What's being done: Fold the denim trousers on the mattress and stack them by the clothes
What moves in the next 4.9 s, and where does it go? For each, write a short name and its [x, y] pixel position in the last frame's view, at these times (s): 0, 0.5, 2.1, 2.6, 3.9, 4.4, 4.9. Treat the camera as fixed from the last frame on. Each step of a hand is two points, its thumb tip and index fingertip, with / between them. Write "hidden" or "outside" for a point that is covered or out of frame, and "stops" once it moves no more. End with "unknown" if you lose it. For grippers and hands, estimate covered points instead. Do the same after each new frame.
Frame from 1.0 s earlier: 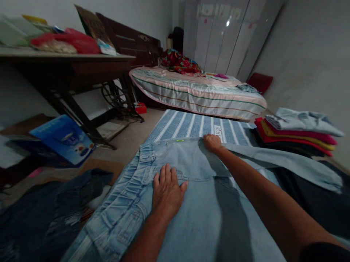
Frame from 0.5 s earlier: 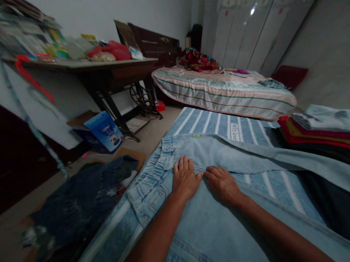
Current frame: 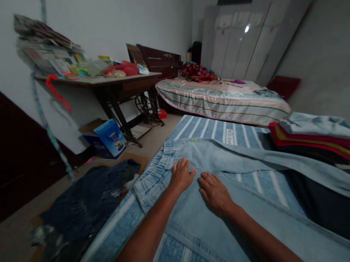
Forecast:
light blue denim trousers: [224, 204] [227, 201] [226, 188] [230, 193] [224, 191] [240, 206] [233, 200]
left hand: [195, 169]/[190, 162] [184, 175]/[176, 162] [204, 180]/[202, 175] [204, 181]/[198, 167] [173, 162]/[179, 159] [163, 172]/[166, 166] [164, 170]/[169, 161]
right hand: [202, 191]/[198, 180] [200, 189]/[200, 179] [253, 208]/[257, 191] [283, 220]/[284, 207] [253, 182]/[242, 178] [264, 233]/[248, 224] [289, 197]/[280, 181]

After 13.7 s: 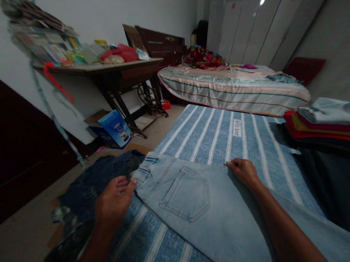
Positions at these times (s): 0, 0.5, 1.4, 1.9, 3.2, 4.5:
light blue denim trousers: [232, 211] [227, 210] [231, 212] [241, 218] [225, 212] [208, 196]
left hand: [135, 180]/[127, 179] [196, 194]/[192, 175] [249, 209]/[236, 182] [252, 212]/[235, 178] [236, 199]/[231, 182] [189, 194]/[187, 180]
right hand: [227, 162]/[229, 168] [227, 163]/[230, 169] [227, 162]/[230, 168] [240, 160]/[242, 165] [241, 186]/[236, 178] [187, 165]/[192, 168]

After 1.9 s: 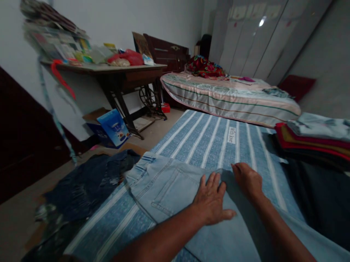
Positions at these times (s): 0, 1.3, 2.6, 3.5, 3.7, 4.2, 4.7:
light blue denim trousers: [230, 222] [215, 215] [199, 199] [197, 199] [193, 198] [187, 197] [187, 196]
left hand: [240, 215]/[226, 183] [226, 203]/[222, 186] [181, 195]/[180, 182] stops
right hand: [232, 166]/[234, 170] [231, 191]/[227, 183] [182, 167]/[186, 171] [175, 164]/[185, 171] [164, 163]/[174, 170] [157, 163]/[166, 167] [150, 165]/[158, 168]

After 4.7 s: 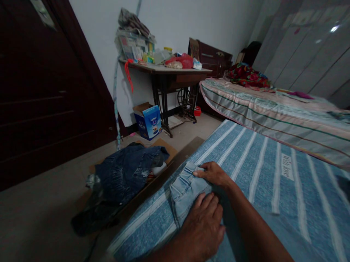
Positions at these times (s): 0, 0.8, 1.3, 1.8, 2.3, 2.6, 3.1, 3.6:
light blue denim trousers: [238, 233] [253, 243] [263, 256] outside hidden outside outside outside
left hand: [230, 230]/[224, 208] [207, 204]/[211, 199] [200, 173]/[196, 163] [203, 179]/[197, 167] outside outside outside outside
right hand: [194, 173]/[198, 178] [202, 175]/[206, 177] [226, 193]/[228, 189] [188, 224]/[201, 184] outside/[341, 246] outside outside outside

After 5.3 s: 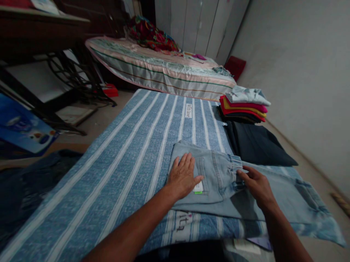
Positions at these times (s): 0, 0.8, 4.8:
light blue denim trousers: [230, 182] [225, 181] [193, 174]
left hand: [203, 176]/[195, 160] [202, 177]/[194, 162] [154, 164]/[160, 157]
right hand: [238, 171]/[239, 168] [234, 171]/[235, 171] [295, 181]/[302, 184]

